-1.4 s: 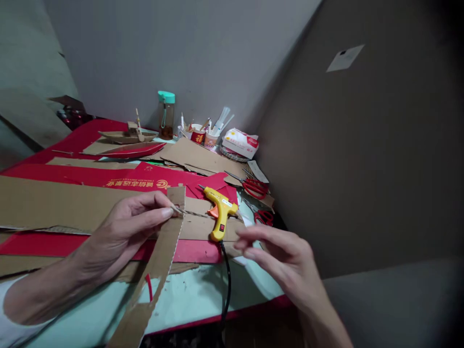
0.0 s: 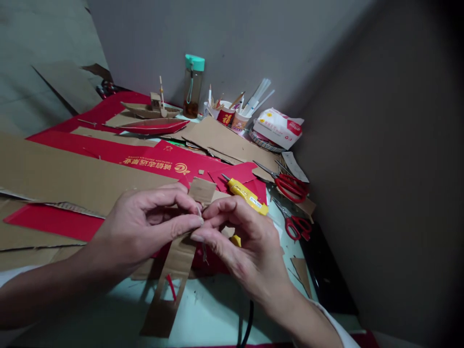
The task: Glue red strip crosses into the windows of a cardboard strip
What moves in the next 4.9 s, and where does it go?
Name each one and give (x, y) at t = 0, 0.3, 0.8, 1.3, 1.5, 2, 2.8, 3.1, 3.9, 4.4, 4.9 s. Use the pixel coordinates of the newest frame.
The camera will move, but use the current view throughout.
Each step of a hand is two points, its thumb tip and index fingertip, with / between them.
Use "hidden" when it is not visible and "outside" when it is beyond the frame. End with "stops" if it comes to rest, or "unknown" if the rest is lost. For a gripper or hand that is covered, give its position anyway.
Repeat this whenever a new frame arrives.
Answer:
cardboard strip with windows: (180, 256) (181, 255) (184, 246) (180, 248) (181, 248) (180, 247) (174, 250) outside (191, 263) (187, 258) (178, 253)
thin red strip: (200, 212) (200, 217) (201, 216) (201, 211) (201, 213) (202, 213) (306, 188) (357, 206) (202, 216) (202, 216) (203, 220)
left hand: (203, 215)/(204, 221) (201, 214)/(201, 222) (198, 210)/(198, 218) (199, 208)/(198, 214) (198, 211)/(197, 218) (201, 210)/(200, 216) (200, 208)/(192, 217) (216, 299)/(239, 309) (204, 218)/(198, 197) (205, 220)/(194, 209) (204, 220)/(200, 209)
right hand: (184, 241)/(201, 228) (182, 235)/(202, 223) (189, 225)/(208, 228) (202, 217)/(207, 222) (200, 217)/(205, 218) (202, 215)/(215, 206) (302, 202)/(317, 195) (345, 219)/(355, 209) (203, 225)/(217, 209) (208, 229)/(217, 212) (208, 237)/(212, 229)

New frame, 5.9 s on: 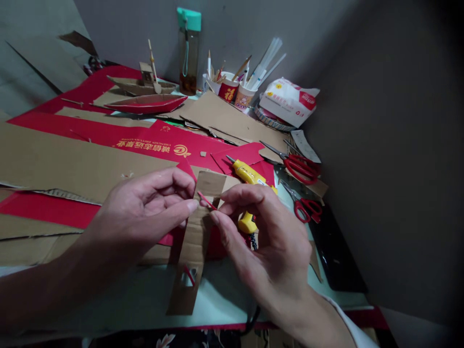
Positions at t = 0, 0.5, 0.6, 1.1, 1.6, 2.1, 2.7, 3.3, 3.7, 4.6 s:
cardboard strip with windows: (196, 240) (189, 240) (187, 238) (190, 235) (197, 228) (200, 235) (192, 239) (193, 242) (197, 239) (184, 218)
thin red strip: (207, 202) (205, 207) (205, 205) (203, 199) (203, 198) (214, 204) (210, 203) (198, 205) (194, 201) (234, 182)
left hand: (204, 197)/(191, 196) (205, 193)/(187, 190) (204, 192)/(186, 188) (203, 194)/(185, 183) (197, 203)/(178, 193) (209, 205)/(210, 196) (203, 203)/(198, 191) (207, 206)/(202, 203) (206, 203)/(205, 198) (205, 175)/(194, 151)
right hand: (216, 216)/(219, 210) (212, 218)/(218, 208) (215, 213)/(221, 204) (207, 209)/(212, 217) (211, 203)/(210, 215) (209, 207)/(210, 218) (209, 208)/(212, 218) (206, 229)/(195, 247) (214, 211)/(211, 224) (239, 184)/(238, 195)

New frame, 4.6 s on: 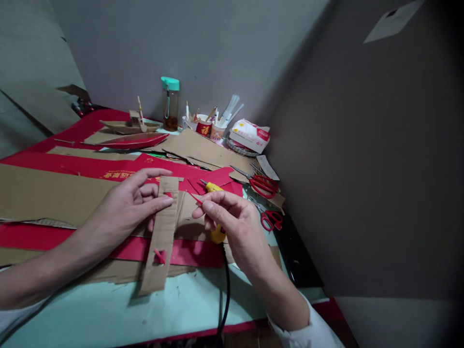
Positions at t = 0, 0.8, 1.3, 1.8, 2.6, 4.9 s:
cardboard strip with windows: (162, 233) (150, 237) stops
thin red strip: (196, 199) (171, 205) (189, 221) (189, 219) (190, 220) hidden
large red-handled scissors: (257, 185) (257, 185) (257, 185) (257, 185) (257, 185) (251, 173)
left hand: (179, 196)/(173, 178) (189, 211)/(174, 222) (199, 230)/(193, 241) (200, 226)/(185, 228) (194, 227)/(185, 228) unknown
right hand: (199, 200)/(200, 209) (189, 216)/(189, 225) (193, 215)/(194, 218) (192, 215)/(203, 206) (190, 218)/(199, 207) (246, 174)/(245, 170)

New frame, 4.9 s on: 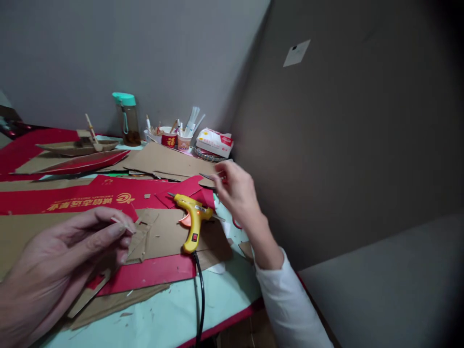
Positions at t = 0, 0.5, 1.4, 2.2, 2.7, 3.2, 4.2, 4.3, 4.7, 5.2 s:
thin red strip: hidden (79, 212) (53, 211) (61, 208) (63, 205) (60, 204) (80, 211) (82, 210) (84, 214) (79, 217)
large red-handled scissors: (218, 179) (228, 178) (133, 244) (135, 245) (147, 237) (150, 235) (151, 237) (151, 236) (150, 238) (154, 239)
right hand: (210, 182)/(210, 177) (233, 182)/(233, 178) (114, 290)/(127, 243) (128, 261)/(124, 261) (126, 258)/(144, 245) (136, 256)/(146, 244) (146, 259)/(147, 248) (146, 257)/(148, 246) (147, 257)/(147, 252) (160, 253)/(147, 247)

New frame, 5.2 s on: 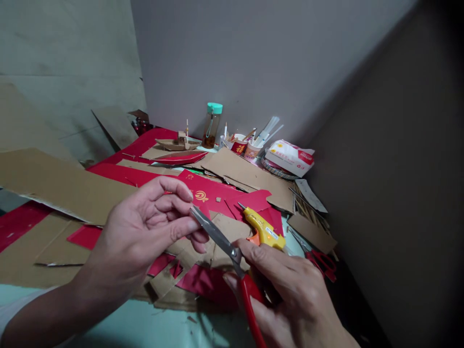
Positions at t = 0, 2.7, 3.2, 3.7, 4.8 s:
thin red strip: (194, 217) (202, 206) (208, 218) (206, 219) (220, 236)
large red-handled scissors: (236, 257) hidden (242, 266) (240, 267) (266, 230)
left hand: (208, 217)/(192, 202) (213, 219)/(204, 209) (208, 224)/(206, 226) (211, 222)/(207, 226) (218, 237)/(221, 230)

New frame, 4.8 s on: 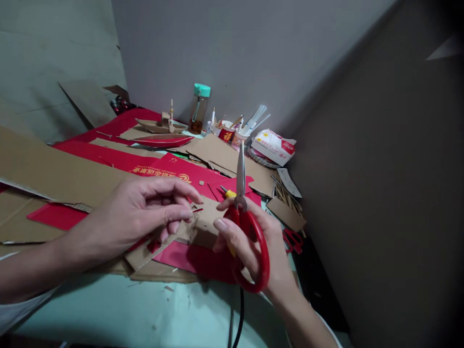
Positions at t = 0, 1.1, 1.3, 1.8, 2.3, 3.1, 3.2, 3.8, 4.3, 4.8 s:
thin red strip: (196, 210) (203, 215) (204, 213) (204, 212) (200, 211) (181, 188) (181, 188) (182, 193) (180, 191) (177, 193)
large red-handled scissors: (241, 204) (244, 202) (248, 203) (249, 207) (239, 208) (207, 226) (207, 226) (208, 229) stops
left hand: (195, 210)/(199, 205) (208, 220)/(207, 220) (206, 222)/(203, 216) (205, 218)/(202, 214) (206, 215)/(199, 212) (186, 191)/(176, 188) (185, 191)/(176, 187) (187, 198)/(176, 189) (185, 196)/(177, 188) (187, 192)/(178, 186)
right hand: (206, 224)/(217, 216) (211, 218)/(225, 202) (216, 214)/(230, 204) (212, 218)/(229, 204) (198, 229)/(220, 207) (199, 252)/(201, 233) (197, 250)/(198, 230) (205, 250)/(206, 246) (207, 253)/(204, 246) (212, 249)/(207, 248)

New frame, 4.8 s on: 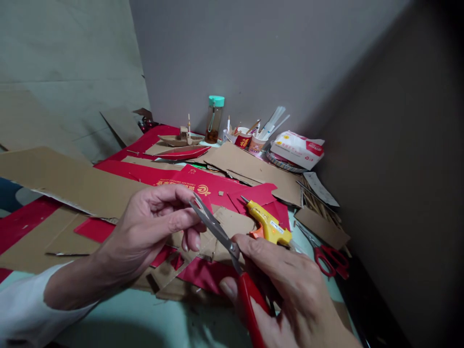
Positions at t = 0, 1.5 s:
thin red strip: (199, 213) (207, 219)
left hand: (210, 212)/(200, 204) (213, 217)/(202, 216)
right hand: (239, 274)/(234, 274) (231, 259)/(231, 252)

